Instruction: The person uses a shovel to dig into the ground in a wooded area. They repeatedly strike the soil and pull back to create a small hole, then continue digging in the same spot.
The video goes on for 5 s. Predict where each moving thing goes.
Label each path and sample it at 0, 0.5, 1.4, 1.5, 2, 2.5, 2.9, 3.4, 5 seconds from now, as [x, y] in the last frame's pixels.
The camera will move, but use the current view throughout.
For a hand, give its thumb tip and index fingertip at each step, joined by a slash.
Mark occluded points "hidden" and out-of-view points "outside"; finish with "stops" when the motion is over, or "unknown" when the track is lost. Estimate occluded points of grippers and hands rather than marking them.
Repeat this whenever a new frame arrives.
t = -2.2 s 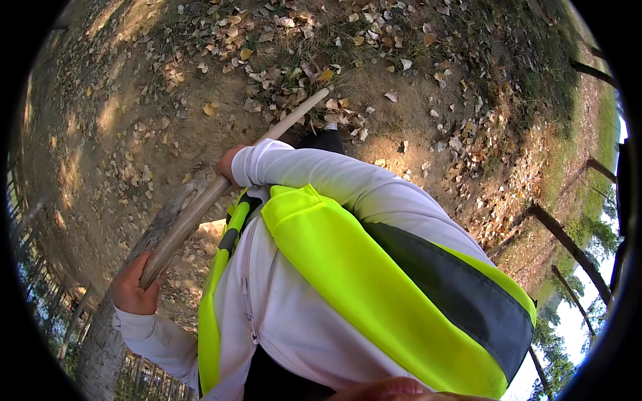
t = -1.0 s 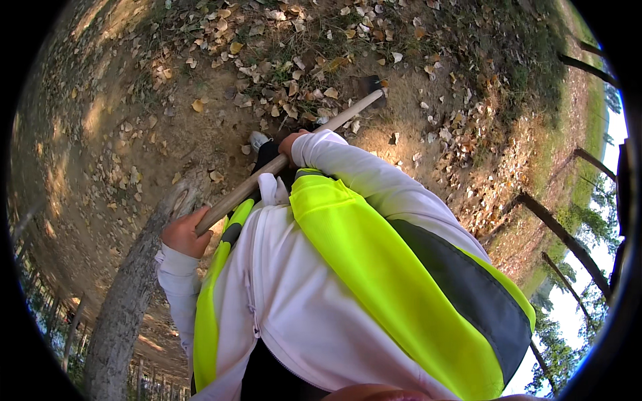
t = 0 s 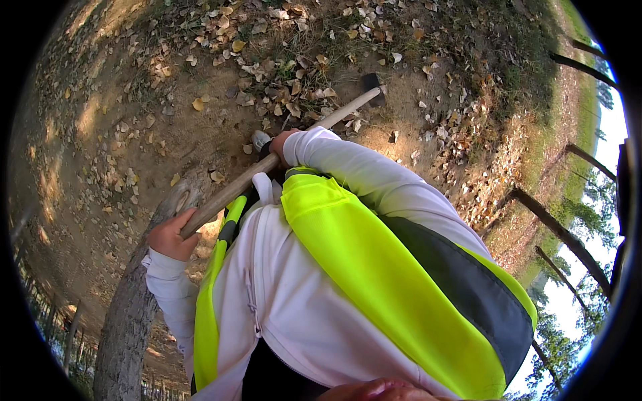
long wooden-handled hoe: [270, 162] [236, 176] [269, 166] [269, 165] [265, 165] [264, 161] [242, 167] [239, 144] [253, 69]
left hand: [198, 236]/[194, 209] [169, 259]/[164, 232] [207, 235]/[205, 209] [205, 234]/[203, 209] [201, 239]/[197, 213] [194, 234]/[190, 208] [179, 248]/[173, 222] [154, 219]/[151, 198] [142, 98]/[151, 78]
right hand: [285, 167]/[279, 157] [251, 177]/[244, 168] [282, 172]/[274, 156] [284, 171]/[274, 155] [279, 172]/[270, 158] [278, 168]/[273, 154] [261, 172]/[254, 158] [250, 151]/[246, 132] [263, 91]/[260, 82]

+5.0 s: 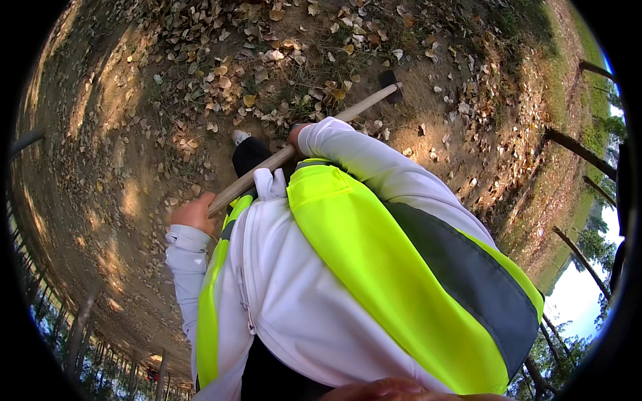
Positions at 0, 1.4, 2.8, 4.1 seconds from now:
long wooden-handled hoe: [287, 152] [204, 169] [263, 147] [228, 139]
left hand: [211, 219]/[210, 202] [144, 251]/[140, 231] [190, 205]/[187, 192] [153, 203]/[154, 187]
right hand: [300, 160]/[294, 149] [223, 173]/[217, 164] [283, 151]/[273, 141] [250, 139]/[244, 135]

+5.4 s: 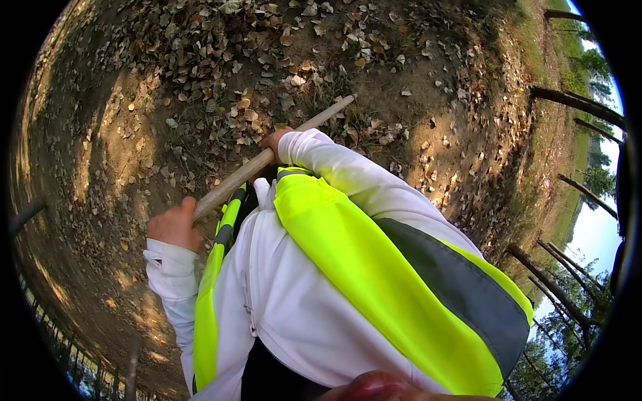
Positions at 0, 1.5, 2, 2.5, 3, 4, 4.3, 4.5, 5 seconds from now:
long wooden-handled hoe: [266, 157] [323, 89] [286, 95] [323, 91] [283, 97] [257, 98] [291, 93] [243, 111] [245, 105]
left hand: [191, 228]/[189, 207] [247, 113]/[249, 95] [202, 128]/[210, 102] [250, 122]/[251, 105] [203, 138]/[207, 113] [175, 154]/[172, 128] [210, 148]/[210, 123] [157, 180]/[156, 154] [135, 155]/[139, 128]
right hand: [274, 164]/[267, 153] [330, 107]/[319, 96] [292, 106]/[286, 100] [332, 107]/[319, 101] [291, 110]/[282, 104] [269, 113]/[259, 107] [300, 107]/[287, 104] [256, 127]/[246, 123] [252, 122]/[244, 115]

